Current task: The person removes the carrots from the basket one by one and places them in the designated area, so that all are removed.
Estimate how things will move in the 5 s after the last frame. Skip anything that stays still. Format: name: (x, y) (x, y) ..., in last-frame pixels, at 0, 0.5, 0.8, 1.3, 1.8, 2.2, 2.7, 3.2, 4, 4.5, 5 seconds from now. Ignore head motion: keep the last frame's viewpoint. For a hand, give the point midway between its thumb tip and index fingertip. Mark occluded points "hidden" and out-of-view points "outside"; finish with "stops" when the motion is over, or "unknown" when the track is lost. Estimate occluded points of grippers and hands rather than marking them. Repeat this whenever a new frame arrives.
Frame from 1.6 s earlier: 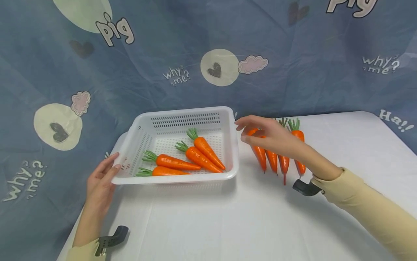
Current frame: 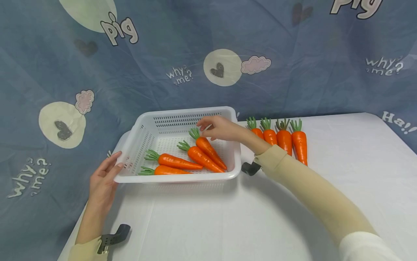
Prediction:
orange carrot with green top: (208, 149) (208, 149) (208, 149) (206, 152) (206, 154) (206, 154) (204, 153) (198, 147) (194, 130) (194, 126) (195, 131)
right hand: (193, 131) (192, 135) (192, 136) (193, 142) (192, 146) (191, 146) (190, 147) (184, 139) (184, 119) (186, 113) (189, 116)

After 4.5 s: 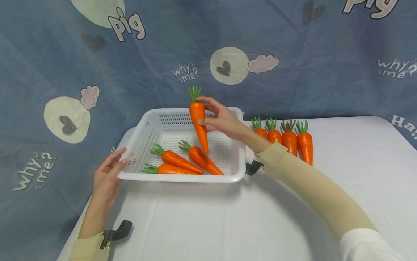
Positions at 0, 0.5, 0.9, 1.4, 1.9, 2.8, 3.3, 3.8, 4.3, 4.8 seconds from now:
orange carrot with green top: (199, 124) (200, 129) (210, 127) (219, 131) (231, 135) (258, 139) (278, 141) (294, 144) (310, 147) (322, 146)
right hand: (192, 111) (194, 115) (204, 112) (213, 115) (225, 118) (252, 123) (272, 125) (289, 129) (305, 131) (316, 131)

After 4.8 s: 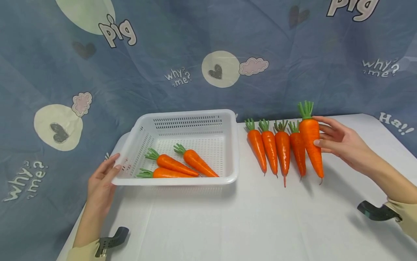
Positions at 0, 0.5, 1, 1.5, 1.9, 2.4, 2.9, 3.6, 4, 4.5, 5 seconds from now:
orange carrot with green top: (313, 145) (318, 144) (321, 148) (321, 148) (317, 148) (316, 148) stops
right hand: (306, 130) (311, 131) (313, 135) (312, 138) (311, 139) (311, 140) (310, 141) (313, 141) (311, 142) (315, 140) (316, 136)

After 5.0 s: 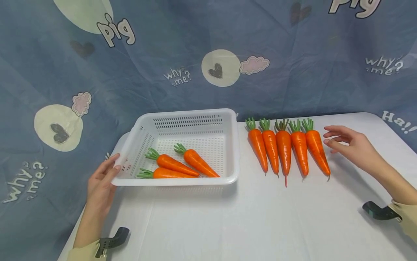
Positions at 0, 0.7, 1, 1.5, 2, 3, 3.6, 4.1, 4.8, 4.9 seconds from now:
right hand: (317, 135) (297, 137) (284, 142) (266, 147) (250, 145) (211, 148) (195, 152) (189, 151) (188, 154) (187, 155)

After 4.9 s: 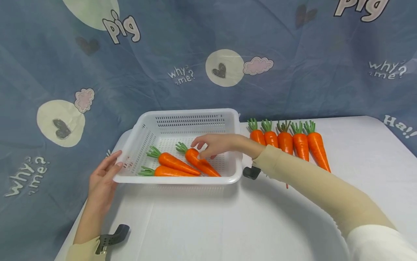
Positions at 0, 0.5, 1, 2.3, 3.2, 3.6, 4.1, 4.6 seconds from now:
orange carrot with green top: (199, 161) (200, 162) (198, 163) (196, 154) (192, 139) (193, 134) (195, 134) (204, 131)
right hand: (189, 154) (187, 155) (185, 160) (183, 149) (181, 130) (184, 123) (187, 121) (198, 117)

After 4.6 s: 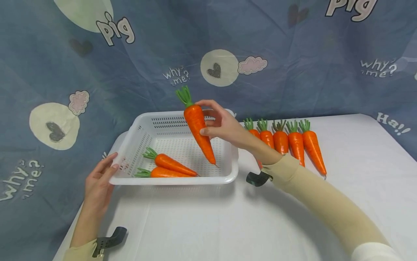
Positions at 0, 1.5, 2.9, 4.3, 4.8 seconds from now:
orange carrot with green top: (199, 131) (238, 137) (280, 141) (319, 146) (331, 146)
right hand: (193, 118) (230, 125) (274, 127) (309, 132) (320, 131)

